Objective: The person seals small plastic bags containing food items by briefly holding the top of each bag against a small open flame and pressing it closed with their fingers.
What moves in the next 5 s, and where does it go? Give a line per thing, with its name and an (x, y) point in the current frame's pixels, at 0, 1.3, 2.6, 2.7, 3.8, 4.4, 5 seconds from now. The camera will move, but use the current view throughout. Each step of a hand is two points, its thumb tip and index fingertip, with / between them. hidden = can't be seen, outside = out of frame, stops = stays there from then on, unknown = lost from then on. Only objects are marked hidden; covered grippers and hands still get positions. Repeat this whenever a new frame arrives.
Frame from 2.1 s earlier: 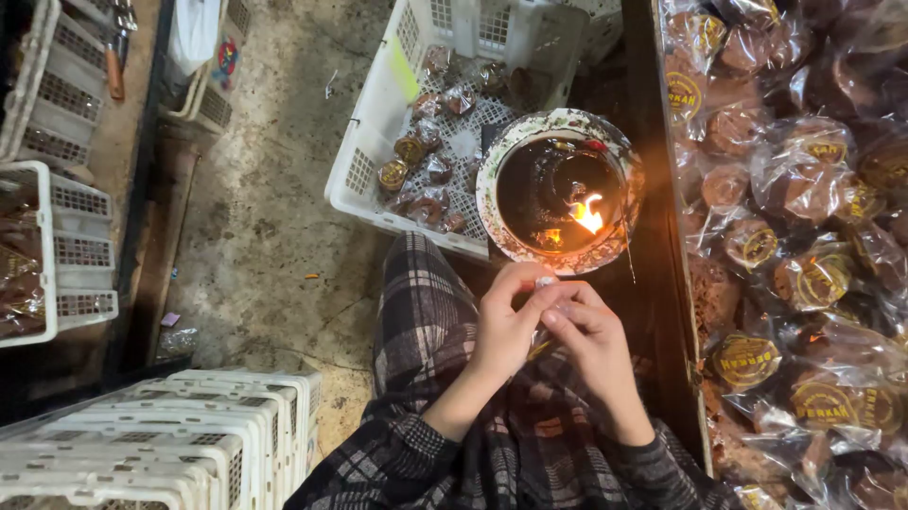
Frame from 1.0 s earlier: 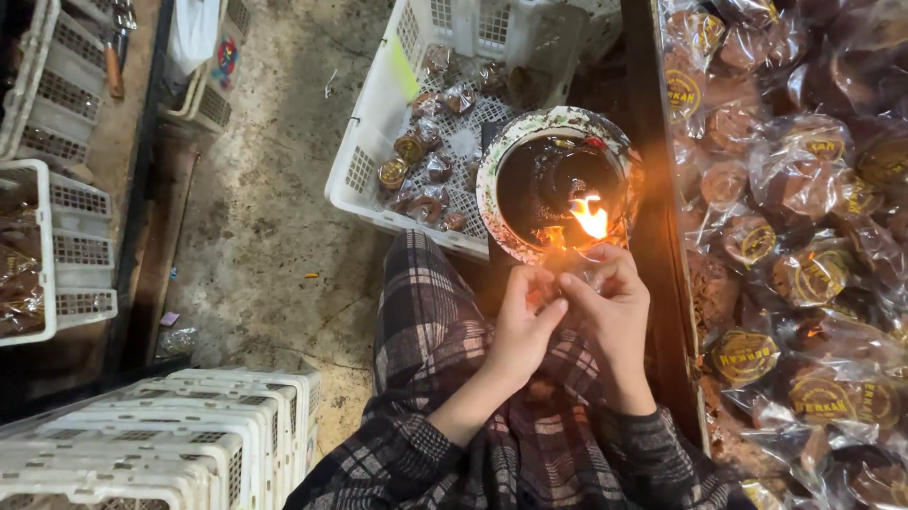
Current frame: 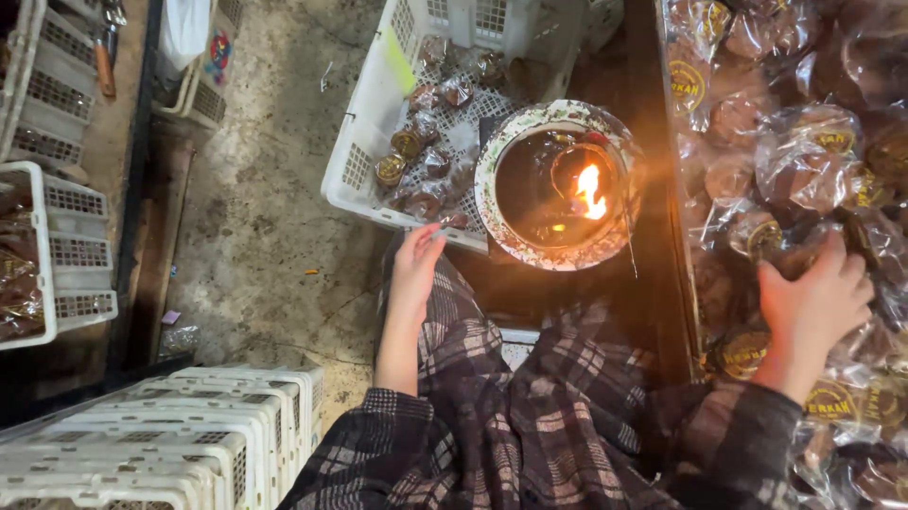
small clear bag of brown food with gold label: (806, 259) (541, 311) (544, 305) (552, 312) (520, 325) (557, 312) (563, 261)
left hand: (440, 241)/(440, 228) (511, 267)/(530, 263) (554, 310)/(547, 285) (567, 312)/(561, 293) (537, 286)/(536, 294) (493, 275)/(499, 272) (550, 327)/(560, 330)
right hand: (765, 266)/(836, 235) (535, 337)/(544, 306) (552, 321)/(554, 287) (573, 297)/(564, 300) (524, 324)/(522, 313) (581, 281)/(578, 279) (582, 225)/(582, 236)

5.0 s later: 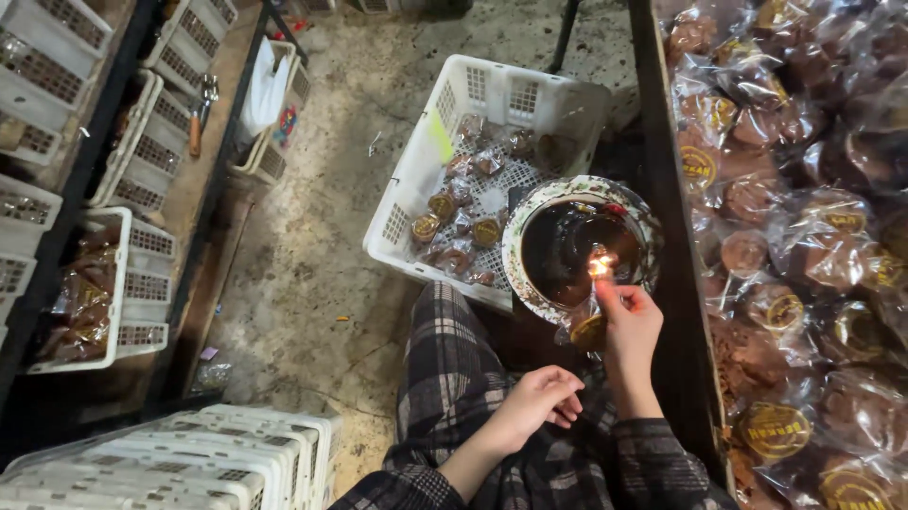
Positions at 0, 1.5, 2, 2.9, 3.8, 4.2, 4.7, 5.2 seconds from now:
small clear bag of brown food with gold label: (586, 323) (519, 159) hidden hidden hidden hidden hidden hidden
small clear bag of brown food with gold label: (775, 307) (775, 307) (768, 308) (562, 381) (564, 390) (541, 388) (599, 332) (584, 380)
left hand: (570, 386)/(581, 390) (476, 280)/(463, 246) (460, 342)/(452, 330) (554, 358)/(542, 352) (550, 356)/(549, 353) (537, 338)/(543, 339) (527, 336)/(517, 323) (573, 344)/(590, 352)
right hand: (604, 287)/(604, 298) (806, 325)/(823, 309) (738, 329)/(778, 314) (602, 359)/(596, 342) (595, 365)/(606, 347) (531, 395)/(529, 368) (613, 296)/(616, 300) (591, 349)/(599, 354)

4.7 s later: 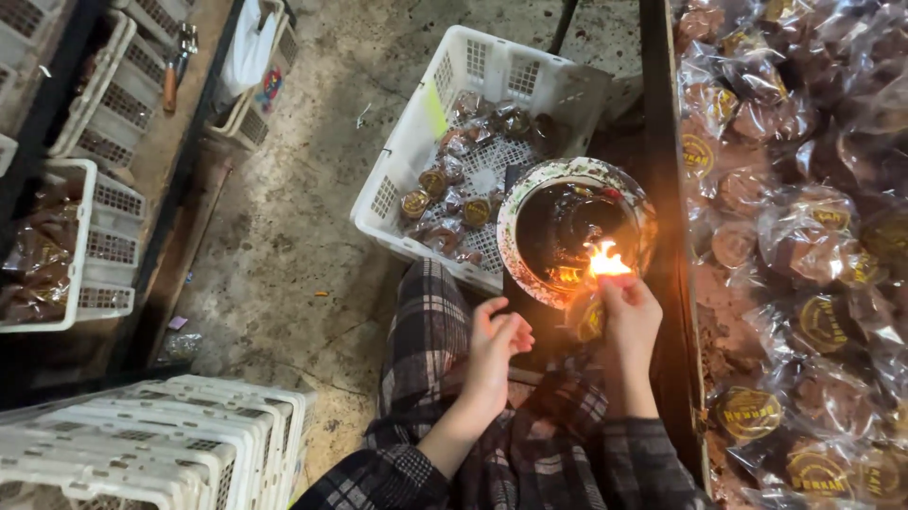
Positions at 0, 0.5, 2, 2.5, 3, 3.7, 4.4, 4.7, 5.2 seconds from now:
small clear bag of brown food with gold label: (587, 315) (571, 360) (483, 130) hidden hidden hidden hidden hidden hidden
small clear bag of brown food with gold label: (733, 242) (733, 242) (785, 306) (563, 339) (547, 358) (563, 354) (574, 354) (558, 361) (538, 371)
left hand: (515, 316)/(505, 303) (561, 325)/(577, 334) (439, 327)/(435, 305) (561, 333)/(560, 314) (547, 304)/(526, 312) (561, 320)/(574, 317) (527, 322)/(505, 270) (551, 346)/(549, 344) (546, 325)/(540, 339)
right hand: (603, 281)/(606, 285) (579, 330)/(586, 335) (788, 328)/(868, 292) (624, 351)/(584, 314) (548, 382)/(551, 353) (550, 375)/(562, 344) (565, 374)/(577, 343) (597, 351)/(588, 343) (556, 364)/(516, 357)

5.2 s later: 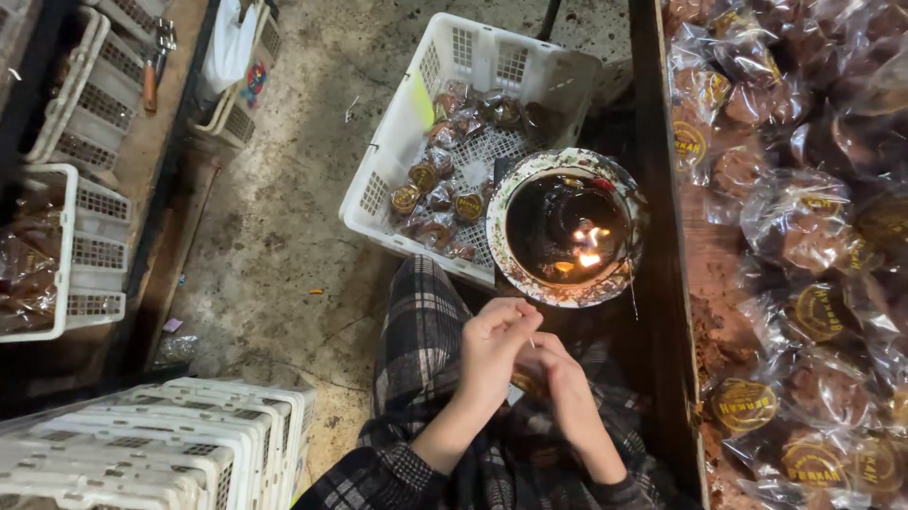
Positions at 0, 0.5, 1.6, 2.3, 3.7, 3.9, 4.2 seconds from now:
small clear bag of brown food with gold label: (531, 371) (575, 302) (527, 313) hidden hidden hidden hidden
small clear bag of brown food with gold label: (813, 242) (813, 242) (813, 242) (854, 229) (543, 352) (532, 363) (525, 357)
left hand: (538, 323)/(532, 338) (521, 307)/(522, 297) (536, 337)/(497, 287) (423, 267)/(412, 237) (538, 319)/(546, 325) (535, 319)/(536, 324) (523, 308)/(525, 308)
right hand: (549, 364)/(509, 357) (580, 274)/(582, 278) (535, 315)/(583, 253) (813, 227)/(859, 216) (562, 337)/(559, 321) (528, 372)/(522, 350) (524, 363)/(517, 353)

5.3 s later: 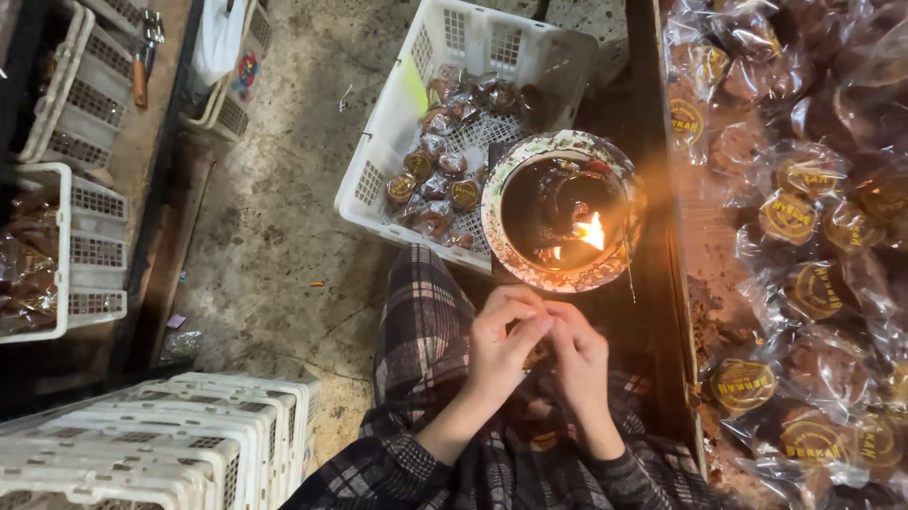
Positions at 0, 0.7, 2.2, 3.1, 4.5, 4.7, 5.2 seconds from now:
small clear bag of brown food with gold label: (538, 348) (564, 292) hidden hidden hidden hidden hidden
small clear bag of brown food with gold label: (786, 217) (786, 217) (800, 213) (531, 344) (575, 285) (565, 312) (559, 315)
left hand: (549, 325)/(547, 326) (544, 311)/(559, 323) (416, 250)/(409, 229) (488, 275)/(516, 292) (512, 295)/(538, 299) (524, 291)/(570, 325) (566, 338)/(541, 281)
right hand: (551, 323)/(537, 313) (580, 248)/(588, 257) (775, 208)/(831, 194) (547, 361)/(551, 335) (581, 251)/(588, 265) (573, 267)/(583, 282) (560, 296)/(603, 286)

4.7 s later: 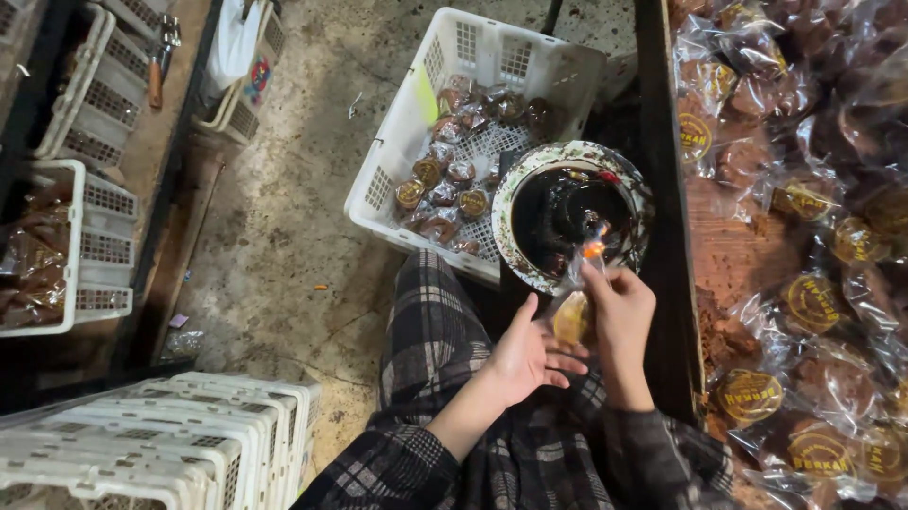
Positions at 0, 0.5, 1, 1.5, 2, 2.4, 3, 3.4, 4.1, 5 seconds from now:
small clear bag of brown food with gold label: (572, 315) (567, 317) (504, 128) hidden hidden hidden hidden hidden hidden hidden
small clear bag of brown food with gold label: (813, 303) (813, 303) (802, 305) (808, 304) (609, 318) (568, 323) (575, 339) (563, 336) (580, 312) (589, 321)
left hand: (530, 293)/(575, 328) (573, 341)/(550, 282) (431, 178)/(388, 142) (441, 263)/(436, 244) (603, 344)/(597, 307) (565, 335)/(560, 285) (557, 330)/(560, 323) (553, 312)/(557, 312) (531, 295)/(525, 281) (583, 341)/(577, 295)
right hand: (581, 270)/(591, 285) (569, 298)/(612, 290) (769, 331)/(806, 292) (769, 314)/(814, 294) (627, 342)/(649, 307) (584, 354)/(610, 291) (585, 383)/(591, 324) (580, 343)/(584, 339) (583, 277)/(588, 282) (575, 303)/(609, 293)

